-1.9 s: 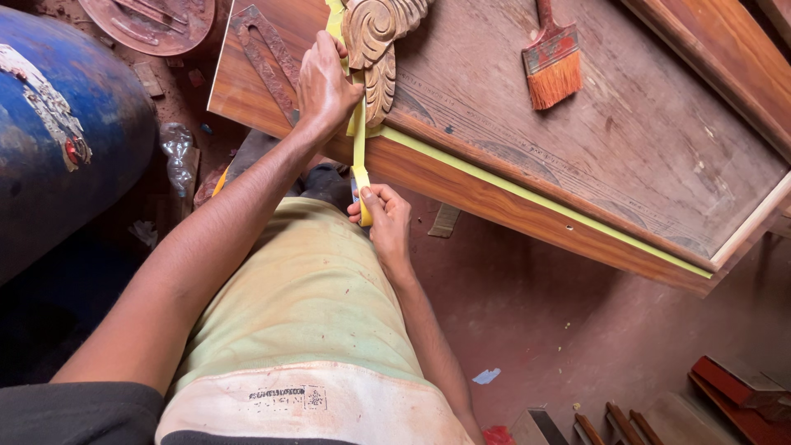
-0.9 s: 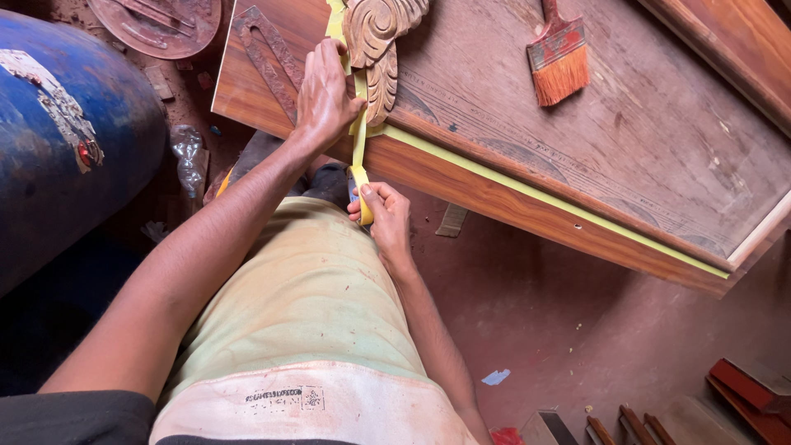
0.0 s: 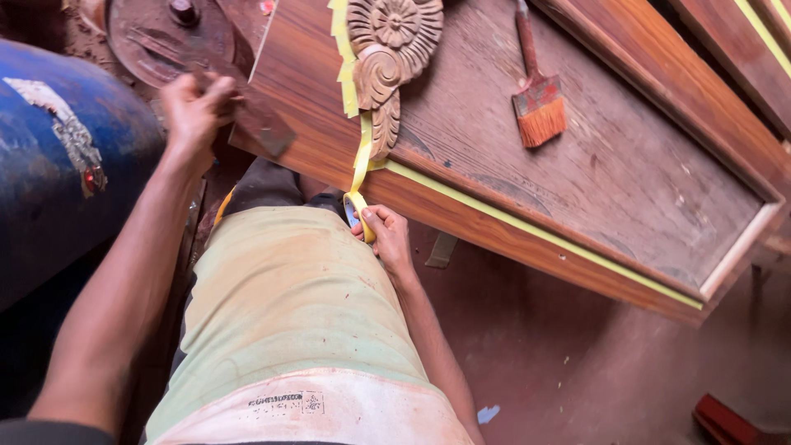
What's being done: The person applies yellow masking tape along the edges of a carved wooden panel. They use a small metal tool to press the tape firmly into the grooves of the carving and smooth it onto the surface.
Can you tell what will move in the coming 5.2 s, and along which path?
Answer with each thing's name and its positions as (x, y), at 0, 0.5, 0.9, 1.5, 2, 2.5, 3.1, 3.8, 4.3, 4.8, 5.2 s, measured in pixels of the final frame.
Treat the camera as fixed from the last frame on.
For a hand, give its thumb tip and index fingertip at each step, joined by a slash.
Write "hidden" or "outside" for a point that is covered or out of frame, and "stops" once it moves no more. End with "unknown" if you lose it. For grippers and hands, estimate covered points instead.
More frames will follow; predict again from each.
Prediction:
yellow masking tape roll: (358, 216) (358, 215) (365, 214) (494, 185) (518, 210) (440, 206) (305, 181) (222, 108) (223, 89) (238, 67) (232, 75)
flat slotted metal blade: (245, 109) (346, 96) (347, 103) (343, 161) (472, 169) (470, 160) stops
left hand: (230, 83)/(228, 83) (346, 82)/(352, 79) (350, 91)/(355, 89) (335, 143)/(327, 135) (473, 183)/(470, 176) (430, 233)/(432, 222) (313, 176)/(296, 175) (240, 109)/(221, 103) (243, 90)/(220, 86) (243, 86)/(235, 81) (244, 85)/(229, 88)
right hand: (366, 209)/(356, 213) (365, 210)/(356, 215) (382, 206)/(369, 209) (528, 199)/(512, 192) (505, 233)/(507, 224) (485, 218)/(468, 209) (415, 161)/(413, 162) (368, 119)/(364, 127) (369, 114)/(364, 123) (365, 139)/(375, 111) (359, 153)/(358, 130)

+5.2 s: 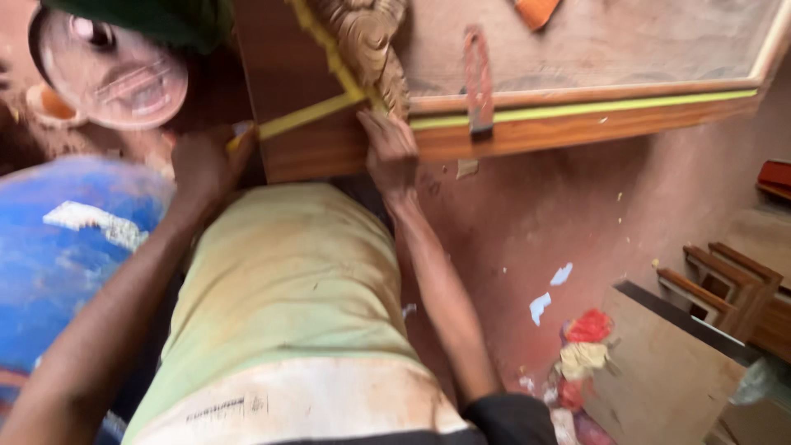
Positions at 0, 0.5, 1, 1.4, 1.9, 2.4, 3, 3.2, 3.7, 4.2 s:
yellow masking tape roll: (240, 137) (240, 153) (244, 148) (243, 146) (302, 156) (336, 167) (459, 287) (475, 281) (539, 170) (553, 162)
flat slotted metal blade: (478, 82) (480, 85) (403, 105) (399, 96) (395, 92) (389, 91) (457, 34) (509, 3) (518, 3) (518, 3)
left hand: (257, 141)/(242, 149) (251, 144)/(238, 148) (254, 144)/(244, 149) (263, 134)/(246, 146) (312, 130)/(298, 144) (341, 150)/(335, 178) (457, 286)/(463, 281) (481, 278)/(480, 272) (541, 202)/(542, 192) (535, 161)/(528, 150)
right hand: (381, 142)/(370, 123) (476, 84)/(476, 79) (381, 102)/(388, 102) (378, 98)/(384, 100) (374, 95)/(378, 98) (373, 95)/(379, 94) (456, 32)/(443, 32) outside (547, 194)/(535, 185) (565, 170)/(564, 168)

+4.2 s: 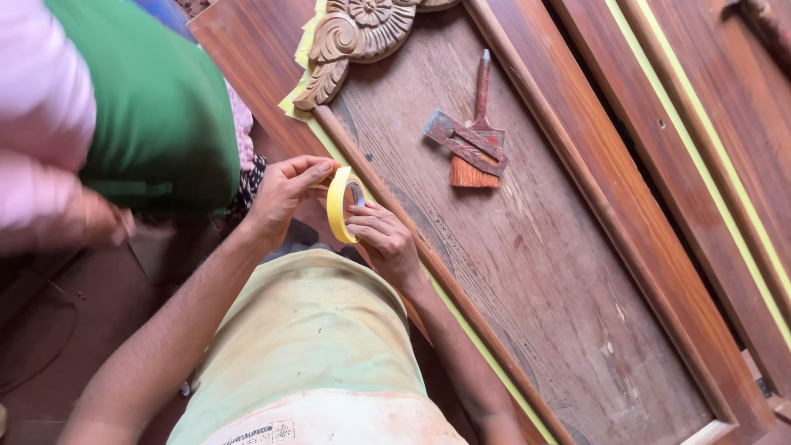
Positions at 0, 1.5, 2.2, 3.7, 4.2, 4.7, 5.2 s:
yellow masking tape roll: (345, 204) (245, 139) (244, 154) (261, 159) (260, 161) (347, 154) (341, 230)
flat slotted metal blade: (466, 143) (466, 143) (466, 143) (274, 13) (295, 65) (298, 72) (323, 151)
left hand: (324, 163)/(339, 168) (300, 59)/(297, 51) (284, 102)/(299, 56) (274, 38)/(272, 34) (278, 78)/(278, 73) (277, 82)/(279, 78) (281, 164)/(307, 139)
right hand: (351, 234)/(350, 228) (249, 130)/(245, 129) (247, 144)/(246, 144) (262, 153)/(260, 155) (260, 154)/(258, 156) (367, 183)/(358, 167) (349, 235)/(353, 229)

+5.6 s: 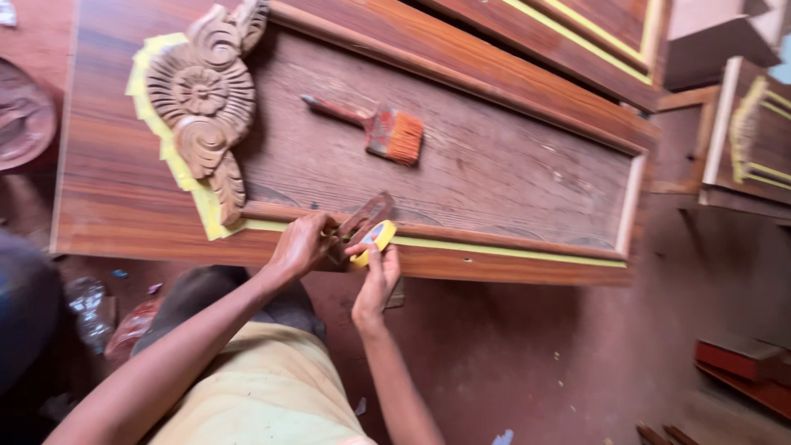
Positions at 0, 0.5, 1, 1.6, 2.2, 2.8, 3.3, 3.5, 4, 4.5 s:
yellow masking tape roll: (373, 242) (179, 189) (75, 156) (117, 135) outside outside (144, 36) (115, 30) (166, 41) (174, 47)
left hand: (333, 235)/(332, 226) (171, 194)/(185, 196) (55, 169)/(67, 164) (80, 157)/(87, 146) outside outside outside outside outside outside
right hand: (374, 245)/(371, 238) (190, 222)/(186, 208) (65, 208)/(70, 195) (93, 162)/(120, 152) (61, 2)/(83, 12) outside (154, 33)/(142, 45) (120, 30)/(109, 43) (166, 37)/(156, 49) (178, 40)/(173, 57)

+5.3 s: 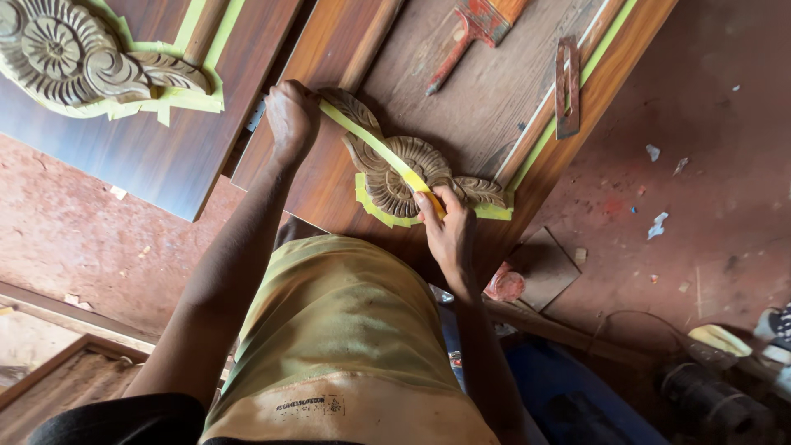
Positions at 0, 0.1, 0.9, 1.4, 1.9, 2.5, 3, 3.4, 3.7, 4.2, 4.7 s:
yellow masking tape roll: (426, 197) (430, 194) (422, 197) (419, 197) (417, 199) (418, 199) (410, 203) (404, 208) (402, 202) (390, 199) (388, 201)
left hand: (311, 94)/(308, 96) (310, 95)/(306, 98) (309, 99)/(303, 100) (317, 85)/(299, 98) (300, 89)/(297, 82) (310, 133)/(326, 103) (300, 130)/(315, 105) (302, 136)/(324, 106) (313, 132)/(332, 110) (309, 127)/(332, 107) (304, 122)/(329, 105)
right hand: (418, 193)/(422, 199) (422, 191)/(425, 197) (411, 193)/(414, 199) (409, 195)/(414, 199) (407, 194)/(411, 200) (406, 191)/(412, 197) (397, 197)/(403, 203) (391, 201)/(398, 207) (390, 197)/(399, 204) (378, 192)/(385, 199) (377, 194)/(381, 199)

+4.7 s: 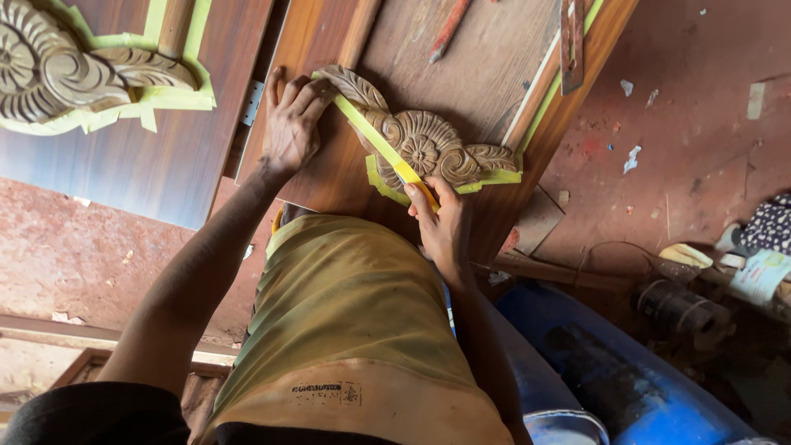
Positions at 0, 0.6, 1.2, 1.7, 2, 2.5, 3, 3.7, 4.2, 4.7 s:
yellow masking tape roll: (420, 189) (423, 190) (419, 193) (417, 192) (410, 198) (409, 200) (410, 201) (403, 196) (406, 193) (424, 205)
left hand: (310, 111)/(336, 89) (314, 109)/(338, 88) (314, 106)/(339, 89) (317, 110)/(339, 90) (322, 117)/(342, 97) (321, 115)/(349, 96) (324, 120)/(347, 101) (306, 116)/(317, 114) (287, 100)/(286, 70) (560, 32)/(540, 40)
right hand: (409, 184)/(411, 187) (412, 186)/(416, 191) (408, 189)/(411, 193) (406, 188)/(409, 193) (400, 195)/(403, 199) (396, 195)/(401, 199) (398, 195)/(403, 199) (391, 193)/(397, 197) (396, 193)/(400, 198) (411, 196)/(409, 187)

